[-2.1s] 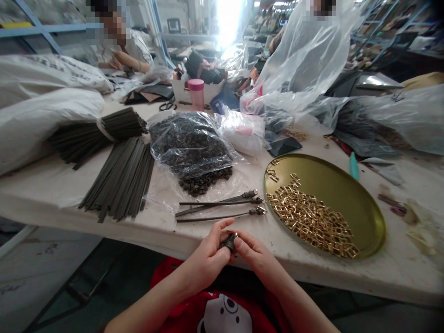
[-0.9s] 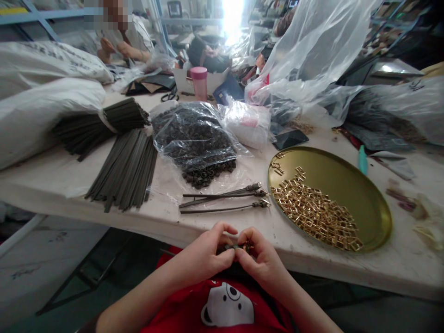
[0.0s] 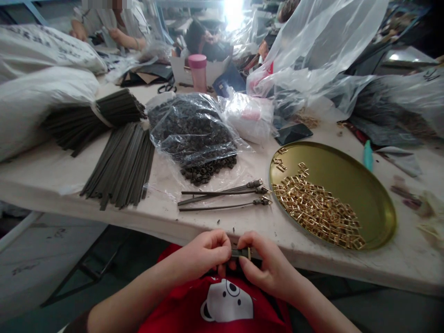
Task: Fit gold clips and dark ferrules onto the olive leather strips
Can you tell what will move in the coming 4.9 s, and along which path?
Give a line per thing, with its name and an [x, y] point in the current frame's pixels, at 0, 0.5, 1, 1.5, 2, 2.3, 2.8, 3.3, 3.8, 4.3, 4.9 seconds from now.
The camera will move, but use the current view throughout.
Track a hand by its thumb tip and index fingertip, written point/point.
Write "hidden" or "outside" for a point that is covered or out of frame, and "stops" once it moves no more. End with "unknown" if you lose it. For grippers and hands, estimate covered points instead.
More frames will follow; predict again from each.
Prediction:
olive leather strip with gold clip: [237, 253] [234, 250] [235, 255] [238, 258] [235, 266] [233, 266] [238, 257] [227, 203] [220, 203] [219, 207] [219, 207]
olive leather strip: hidden hidden hidden hidden hidden hidden hidden hidden hidden [176, 197] [186, 214]
left hand: [233, 250]/[230, 257] [233, 253]/[233, 250] [236, 255]/[235, 261] [241, 257]/[238, 261] [240, 267]/[232, 284] [231, 271]/[227, 291] [237, 261]/[239, 275] [219, 197]/[221, 198] [153, 162]/[148, 158] [164, 205]/[165, 208] [196, 201]/[203, 198]
right hand: [242, 260]/[239, 255] [239, 247]/[241, 250] [241, 257]/[242, 259] [244, 260]/[238, 256] [239, 270]/[231, 265] [239, 269]/[230, 261] [244, 263]/[234, 254] [256, 198]/[255, 192] [255, 200]/[254, 191] [257, 197]/[254, 186] [210, 180]/[206, 172]

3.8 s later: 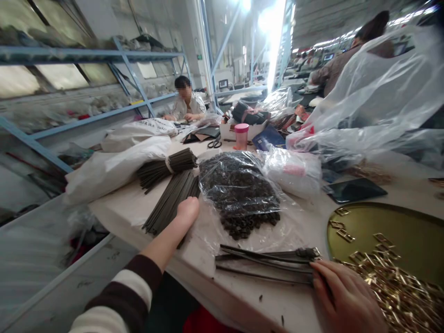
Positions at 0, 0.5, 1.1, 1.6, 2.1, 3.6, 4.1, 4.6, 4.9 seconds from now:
olive leather strip: hidden [223, 255] [231, 279] [231, 271] [243, 291] [224, 326] outside [282, 325] [281, 329]
dark ferrule: hidden hidden hidden hidden [283, 241] hidden hidden hidden [293, 315]
left hand: [201, 206]/[198, 201] [213, 262]/[212, 265] [243, 266]/[249, 262] [243, 259]/[249, 253] [258, 272]/[264, 271] [214, 332]/[199, 292] outside [305, 332]/[287, 324] outside/[292, 328]
right hand: [315, 281]/[312, 266] [320, 282]/[313, 264] [255, 239]/[251, 228] [264, 228]/[259, 222] [283, 237]/[279, 233] unknown

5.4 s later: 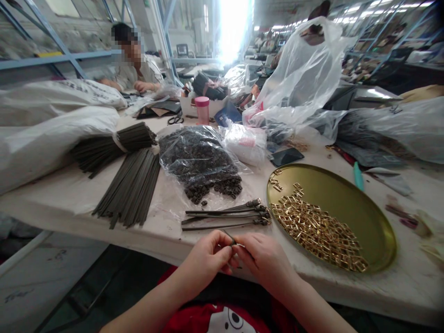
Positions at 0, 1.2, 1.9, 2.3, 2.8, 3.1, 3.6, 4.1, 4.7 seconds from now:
olive leather strip: [228, 244] [233, 251] [234, 240] [235, 249] [231, 246] [240, 236] [238, 222] [229, 234] [227, 231]
dark ferrule: hidden hidden [251, 234] [240, 244] hidden hidden hidden hidden hidden
left hand: [239, 248]/[234, 250] [235, 253]/[237, 252] [233, 242]/[234, 260] [239, 252]/[238, 270] [239, 249]/[239, 248] [238, 239]/[235, 252] [236, 225]/[234, 234] [242, 225]/[237, 237] [236, 234]/[236, 242]
right hand: [234, 248]/[231, 251] [244, 251]/[240, 236] [251, 227]/[244, 219] [242, 240]/[235, 224] [238, 245]/[236, 253] [257, 219]/[256, 231] [276, 183]/[278, 186] [245, 229]/[236, 230] [239, 235]/[233, 230]

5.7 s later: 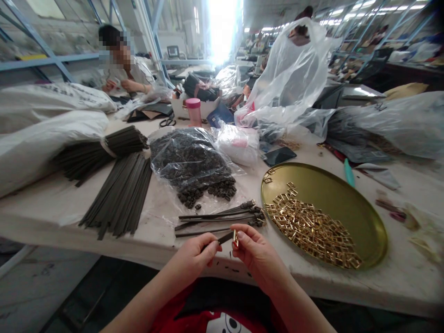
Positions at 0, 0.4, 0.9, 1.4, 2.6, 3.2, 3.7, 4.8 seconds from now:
olive leather strip: [222, 240] [220, 248] [219, 251] [215, 252] [224, 256] [224, 259] [225, 261] [227, 261]
gold clip: [235, 238] [231, 244] [233, 248] [228, 253] [225, 257] [227, 260] [230, 263] [233, 259]
left hand: [219, 242]/[220, 255] [218, 251]/[212, 268] [216, 256]/[210, 273] [210, 256]/[205, 272] [225, 261]/[224, 269] [226, 263]/[224, 276] [232, 264]/[231, 278] [230, 265]/[231, 276]
right hand: [237, 232]/[232, 228] [234, 240]/[232, 235] [233, 244]/[229, 239] [228, 247]/[224, 243] [224, 259]/[221, 251] [228, 257]/[232, 258] [231, 254]/[234, 262] [235, 256]/[236, 261]

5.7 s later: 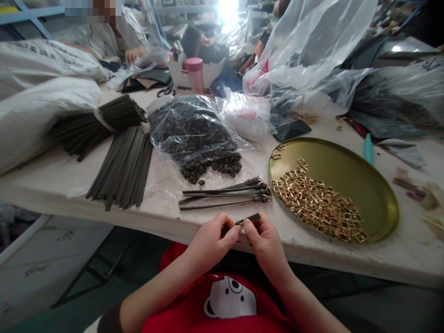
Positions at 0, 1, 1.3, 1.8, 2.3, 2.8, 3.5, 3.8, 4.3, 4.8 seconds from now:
gold clip: [241, 227] [236, 223] [238, 226] [235, 233] [232, 229] [232, 224] [233, 230] [234, 225] [234, 228] [234, 235]
left hand: [239, 230]/[233, 234] [234, 226]/[229, 233] [233, 235]/[237, 234] [233, 228]/[229, 235] [234, 227]/[228, 236] [232, 227]/[230, 236] [235, 225]/[229, 232] [237, 224]/[230, 230] [234, 224]/[230, 234] [234, 233]/[229, 243]
right hand: [244, 220]/[247, 228] [242, 221]/[242, 229] [240, 222]/[242, 225] [244, 231]/[235, 227] [235, 237]/[233, 225] [234, 231]/[233, 224] [236, 223]/[235, 220] [236, 222]/[235, 218] [241, 233]/[236, 229] [238, 238]/[237, 235]

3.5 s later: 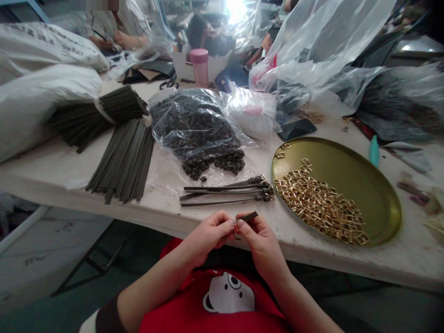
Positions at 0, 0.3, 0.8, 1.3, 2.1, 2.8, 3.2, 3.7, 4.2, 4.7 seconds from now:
olive leather strip: [237, 222] [238, 220] [236, 224] [235, 232] [236, 230] [233, 232] [231, 229] [231, 224] [227, 218] [233, 225]
gold clip: [236, 228] [236, 223] [236, 226] [237, 233] [238, 232] [237, 231] [236, 228] [237, 224] [233, 217] [237, 223]
left hand: [238, 223]/[231, 230] [239, 222]/[232, 227] [236, 222]/[232, 232] [237, 231]/[231, 241] [235, 230]/[233, 240] [233, 234]/[236, 240] [237, 232]/[237, 237] [234, 227]/[239, 227] [234, 217]/[235, 217] [231, 227]/[235, 222]
right hand: [239, 221]/[238, 218] [239, 220]/[238, 216] [244, 231]/[239, 227] [242, 237]/[240, 233] [243, 228]/[241, 235] [238, 232]/[244, 227] [242, 228]/[244, 231] [237, 222]/[241, 219] [239, 228]/[234, 216] [246, 230]/[239, 218]

